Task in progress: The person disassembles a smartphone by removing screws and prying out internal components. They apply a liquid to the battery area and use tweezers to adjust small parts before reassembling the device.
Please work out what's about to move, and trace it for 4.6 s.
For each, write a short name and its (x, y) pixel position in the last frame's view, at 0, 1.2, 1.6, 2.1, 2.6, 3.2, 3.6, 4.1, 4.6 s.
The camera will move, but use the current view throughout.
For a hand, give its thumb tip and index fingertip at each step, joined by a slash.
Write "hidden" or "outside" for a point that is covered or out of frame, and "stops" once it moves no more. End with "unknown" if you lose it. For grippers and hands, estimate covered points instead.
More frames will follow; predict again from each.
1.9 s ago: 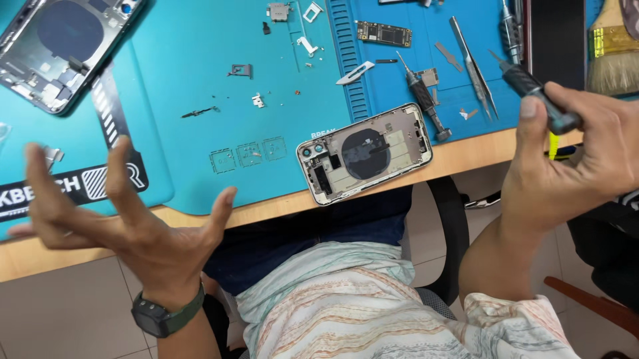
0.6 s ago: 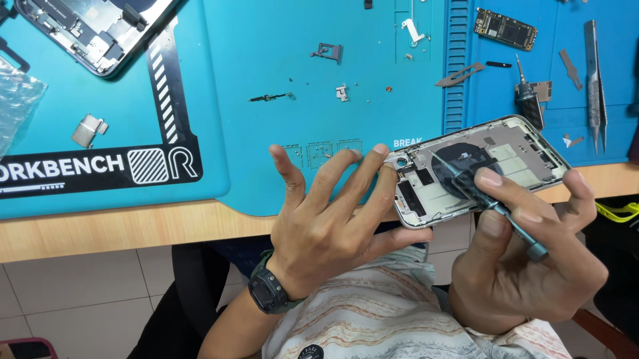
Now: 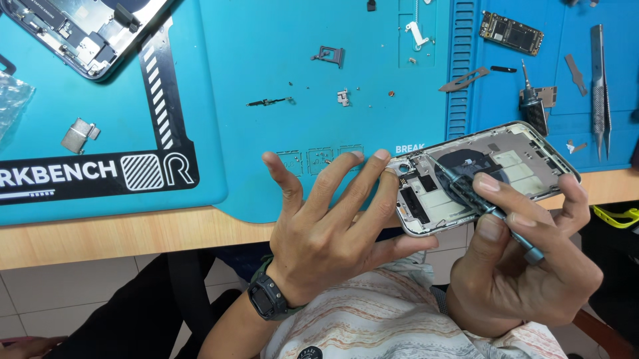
dark gray precision screwdriver: (483, 206) (467, 200) (468, 200) (467, 199) (468, 201) (464, 200) (463, 198) (465, 202) (463, 205)
right hand: (494, 221)/(527, 231) (467, 197)/(473, 197) (477, 198)/(481, 195) (478, 196)/(479, 196) (458, 198)/(473, 199) (457, 199)/(467, 192) (464, 199)/(466, 185) (462, 197)/(469, 188) (460, 215)/(457, 189)

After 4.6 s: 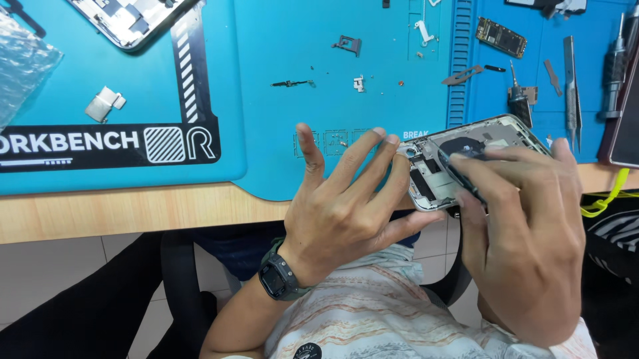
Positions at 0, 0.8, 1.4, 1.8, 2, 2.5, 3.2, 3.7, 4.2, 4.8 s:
silver phone rear housing with black charging coil: (475, 161) (476, 161) (475, 161) (473, 161) (475, 161) (474, 162) (473, 162) (463, 168) (462, 166) (477, 161)
dark gray precision screwdriver: (466, 179) (474, 182) (471, 176) (469, 181) (471, 183) (473, 181) (482, 182) (493, 158) (488, 143) (475, 190)
left hand: (450, 220)/(399, 168) (450, 218)/(399, 168) (450, 219)/(399, 169) (449, 221)/(397, 168) (450, 221)/(399, 168) (447, 224)/(398, 169) (449, 224)/(399, 169) (437, 224)/(399, 171) (437, 221)/(399, 171) (449, 225)/(400, 167)
right hand: (463, 189)/(461, 164) (447, 201)/(511, 133) (479, 181)/(494, 156) (462, 187)/(471, 163) (462, 189)/(471, 164) (473, 175)/(475, 162) (474, 183)/(479, 170) (479, 153)/(482, 141) (480, 144)/(470, 131) (463, 184)/(471, 190)

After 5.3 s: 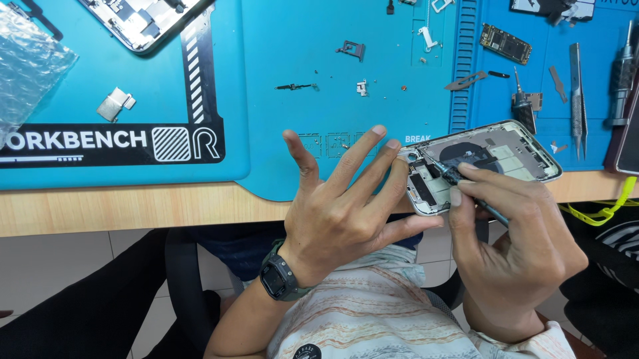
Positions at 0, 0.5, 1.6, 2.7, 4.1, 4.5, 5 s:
dark gray precision screwdriver: (472, 193) (465, 191) (456, 186) (455, 191) (460, 191) (467, 195) (469, 194)
right hand: (461, 185)/(465, 189) (457, 195)/(464, 176) (457, 192)/(465, 171) (457, 204)/(456, 169) (447, 208)/(469, 165) (469, 197)/(460, 179) (466, 189)/(465, 174)

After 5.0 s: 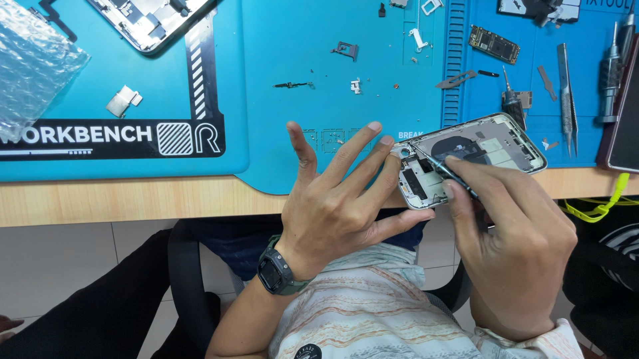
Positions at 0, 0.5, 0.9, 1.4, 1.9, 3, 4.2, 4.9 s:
silver phone rear housing with black charging coil: (466, 160) (464, 160) (452, 162) stops
dark gray precision screwdriver: (457, 184) (464, 179) (499, 172) (486, 159) (490, 158) (584, 109) (530, 110) (530, 110)
metal tweezers: (567, 101) (567, 101) (567, 101) (567, 101) (567, 101) (567, 101) (505, 185) (493, 178)
left hand: (439, 220)/(395, 164) (438, 221)/(394, 166) (429, 215)/(393, 169) (427, 212)/(394, 171) (426, 210)/(392, 171) stops
right hand: (454, 180)/(453, 166) (462, 179)/(457, 170) (485, 173)/(505, 164) (470, 166)/(513, 165) (473, 165)/(520, 164) (582, 123)/(602, 114) (457, 162)/(476, 171) (449, 155)/(465, 162)

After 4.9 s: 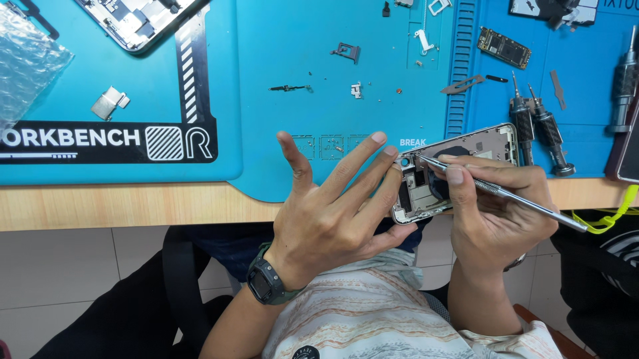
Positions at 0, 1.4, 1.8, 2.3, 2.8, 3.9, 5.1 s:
metal tweezers: (502, 193) (495, 174) (499, 179) (549, 200) (478, 196) (455, 176) (458, 191)
right hand: (456, 166)/(472, 174) (449, 136)/(467, 148) (460, 154)/(479, 151) (504, 170)/(499, 151) (431, 160)/(435, 148) (427, 161)/(437, 155) (421, 175)/(425, 157)

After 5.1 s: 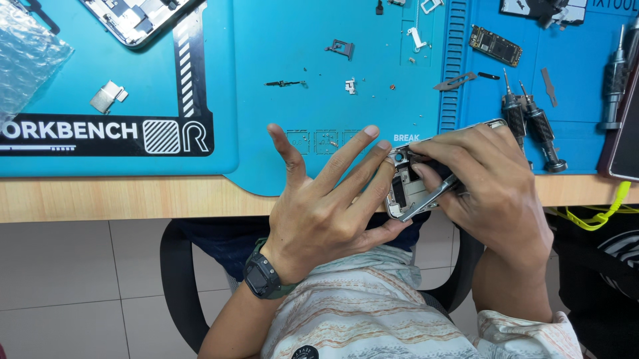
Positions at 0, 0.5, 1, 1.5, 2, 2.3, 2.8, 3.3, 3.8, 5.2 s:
silver phone rear housing with black charging coil: (446, 171) (446, 168) (444, 169) (445, 170) (444, 170) (445, 170) (442, 171) (442, 172) (477, 161) (505, 130)
metal tweezers: (448, 182) (448, 174) (445, 177) (446, 179) (443, 190) (444, 186) (446, 179) (448, 179) (565, 290) (450, 223)
left hand: (421, 218)/(392, 170) (422, 221)/(392, 172) (422, 220)/(390, 172) (420, 219)/(391, 173) (421, 221)/(390, 173) (420, 221)/(393, 171) (420, 220)/(401, 168) (419, 219)/(397, 174) (443, 212)/(395, 183) (431, 164)/(434, 155)
right hand: (414, 169)/(417, 151) (418, 163)/(423, 158) (420, 163)/(427, 162) (424, 163)/(424, 166) (414, 171)/(416, 165) (409, 173)/(429, 155) (409, 172)/(451, 162) (409, 170)/(452, 160) (541, 221)/(545, 215) (414, 178)/(420, 190)

